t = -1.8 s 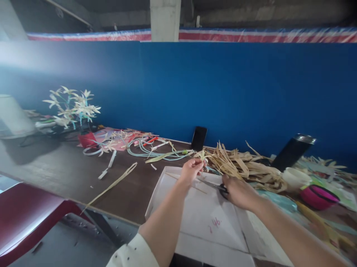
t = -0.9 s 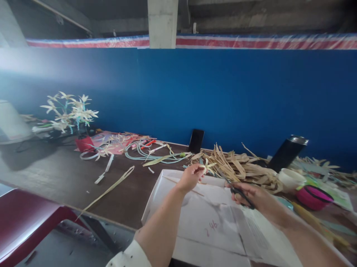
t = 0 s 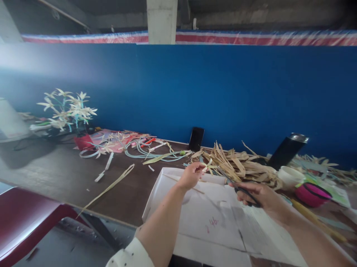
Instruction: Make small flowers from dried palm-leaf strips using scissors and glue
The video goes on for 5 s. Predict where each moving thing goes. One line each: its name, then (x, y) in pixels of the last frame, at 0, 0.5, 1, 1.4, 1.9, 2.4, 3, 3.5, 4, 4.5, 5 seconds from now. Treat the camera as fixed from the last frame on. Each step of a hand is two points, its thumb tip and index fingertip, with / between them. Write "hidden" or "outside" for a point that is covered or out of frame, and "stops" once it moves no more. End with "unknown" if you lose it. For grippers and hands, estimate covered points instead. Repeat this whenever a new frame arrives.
black-handled scissors: (235, 187) (235, 186) (235, 186) (236, 187) (235, 187) (239, 184) (229, 197) (229, 200) (239, 202) stops
left hand: (205, 170)/(207, 170) (204, 171)/(208, 170) (203, 171)/(207, 169) (204, 171)/(207, 169) (202, 172)/(207, 169) (205, 170)/(207, 168) (204, 165)/(205, 163) (204, 165)/(205, 163) (203, 164)/(203, 162) (203, 166)/(203, 164) (204, 168)/(204, 166)
right hand: (237, 191)/(229, 184) (238, 191)/(230, 185) (237, 192)/(229, 186) (238, 193)/(230, 186) (239, 194)/(231, 188) (239, 190)/(234, 185) (238, 205)/(240, 205) (234, 195)/(233, 198) (216, 158)/(214, 160) (214, 160)/(212, 162) (213, 161)/(211, 162)

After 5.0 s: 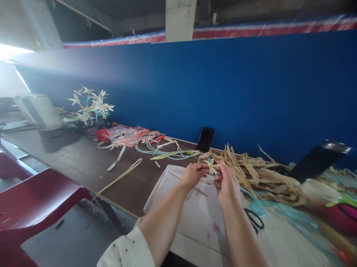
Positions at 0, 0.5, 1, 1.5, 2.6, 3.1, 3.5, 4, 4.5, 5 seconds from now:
left hand: (210, 169)/(211, 168) (210, 168)/(207, 163) (210, 169)/(209, 163) (194, 158)/(197, 154) (203, 161)/(201, 165) (203, 162)/(201, 166) (206, 164)/(206, 165) (210, 167)/(208, 163) (206, 166)/(207, 164) (209, 169)/(210, 168)
right hand: (220, 164)/(218, 164) (210, 166)/(209, 165) (211, 166)/(210, 167) (210, 167)/(209, 167) (209, 170)/(206, 168) (209, 170)/(207, 168) (211, 167)/(210, 167) (210, 168)/(209, 166) (209, 167)/(208, 163) (219, 164)/(217, 165)

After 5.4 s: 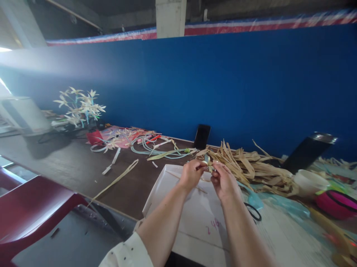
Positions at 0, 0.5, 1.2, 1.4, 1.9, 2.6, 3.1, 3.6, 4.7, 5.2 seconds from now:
black-handled scissors: (247, 208) (247, 208) (247, 208) (247, 208) (247, 208) (247, 208) (247, 208) (238, 211) (236, 200) (234, 192)
small palm-leaf flower: (209, 165) (208, 164) (207, 163) (201, 156) (195, 154) (196, 156) (198, 155) (198, 155) (202, 155) (205, 158)
left hand: (206, 168)/(208, 167) (205, 167)/(206, 167) (205, 166)/(205, 166) (203, 161)/(202, 162) (197, 158)/(197, 158) (196, 161)/(196, 160) (199, 160)/(200, 158) (199, 161)/(199, 159) (204, 159)/(203, 159) (204, 161)/(204, 160)
right hand: (214, 163)/(215, 162) (212, 163)/(215, 165) (217, 161)/(217, 163) (218, 163)/(218, 163) (208, 164)/(208, 163) (207, 164)/(207, 166) (223, 166)/(225, 163) (257, 227)/(247, 215) unknown

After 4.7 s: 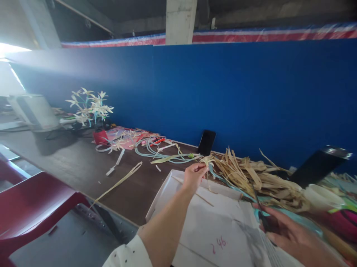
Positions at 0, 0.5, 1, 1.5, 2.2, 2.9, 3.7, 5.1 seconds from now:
black-handled scissors: (245, 212) (245, 206) (245, 206) (243, 206) (239, 205) (240, 202) (240, 202) (234, 196)
small palm-leaf flower: (207, 162) (211, 165) (210, 164) (208, 163) (214, 167) (215, 171) (215, 171) (219, 172)
left hand: (209, 167)/(208, 167) (209, 169)/(209, 168) (211, 168)/(210, 168) (211, 166)/(210, 167) (214, 171)/(213, 170) (215, 173)/(215, 172) (215, 173)/(215, 172) (217, 175)/(217, 175)

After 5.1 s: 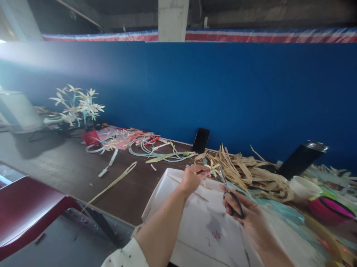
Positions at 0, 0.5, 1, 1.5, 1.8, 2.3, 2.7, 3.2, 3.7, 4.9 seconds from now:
black-handled scissors: (228, 191) (228, 190) (228, 190) (230, 191) (248, 196) (249, 212) (250, 224) (252, 227) (253, 231) (253, 224)
small palm-leaf flower: (213, 168) (214, 170) (214, 170) (214, 170) (214, 168) (211, 166) (204, 159) (200, 159) (199, 159) (195, 159)
left hand: (211, 171)/(212, 171) (211, 173)/(212, 172) (211, 173)/(213, 172) (211, 172)/(212, 172) (211, 172)/(211, 171) (211, 170)/(210, 169) (206, 164)/(206, 164) (202, 164)/(201, 163) (203, 165)/(202, 165) (196, 161)/(195, 161)
right hand: (226, 194)/(221, 187) (226, 193)/(222, 186) (226, 193)/(222, 186) (227, 193)/(223, 187) (241, 198)/(244, 192) unknown

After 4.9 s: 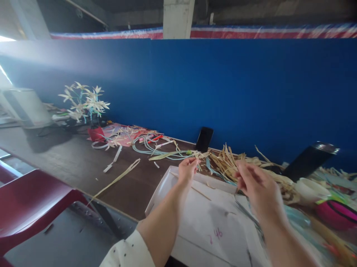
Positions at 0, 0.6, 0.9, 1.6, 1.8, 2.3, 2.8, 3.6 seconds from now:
small palm-leaf flower: (198, 157) (195, 154) (193, 151) (199, 151) (201, 151) (198, 151) (198, 151) (167, 132)
left hand: (199, 159)/(199, 159) (197, 158)/(196, 157) (195, 155)/(193, 154) (202, 156)/(200, 153) (203, 159)/(202, 154) (200, 155)/(198, 156) (199, 156)/(198, 156) (168, 140)/(168, 142)
right hand: (242, 165)/(240, 164) (205, 162)/(203, 163) (197, 163)/(195, 164) (199, 163)/(197, 162) (200, 163)/(198, 161) (196, 163)/(196, 162) stops

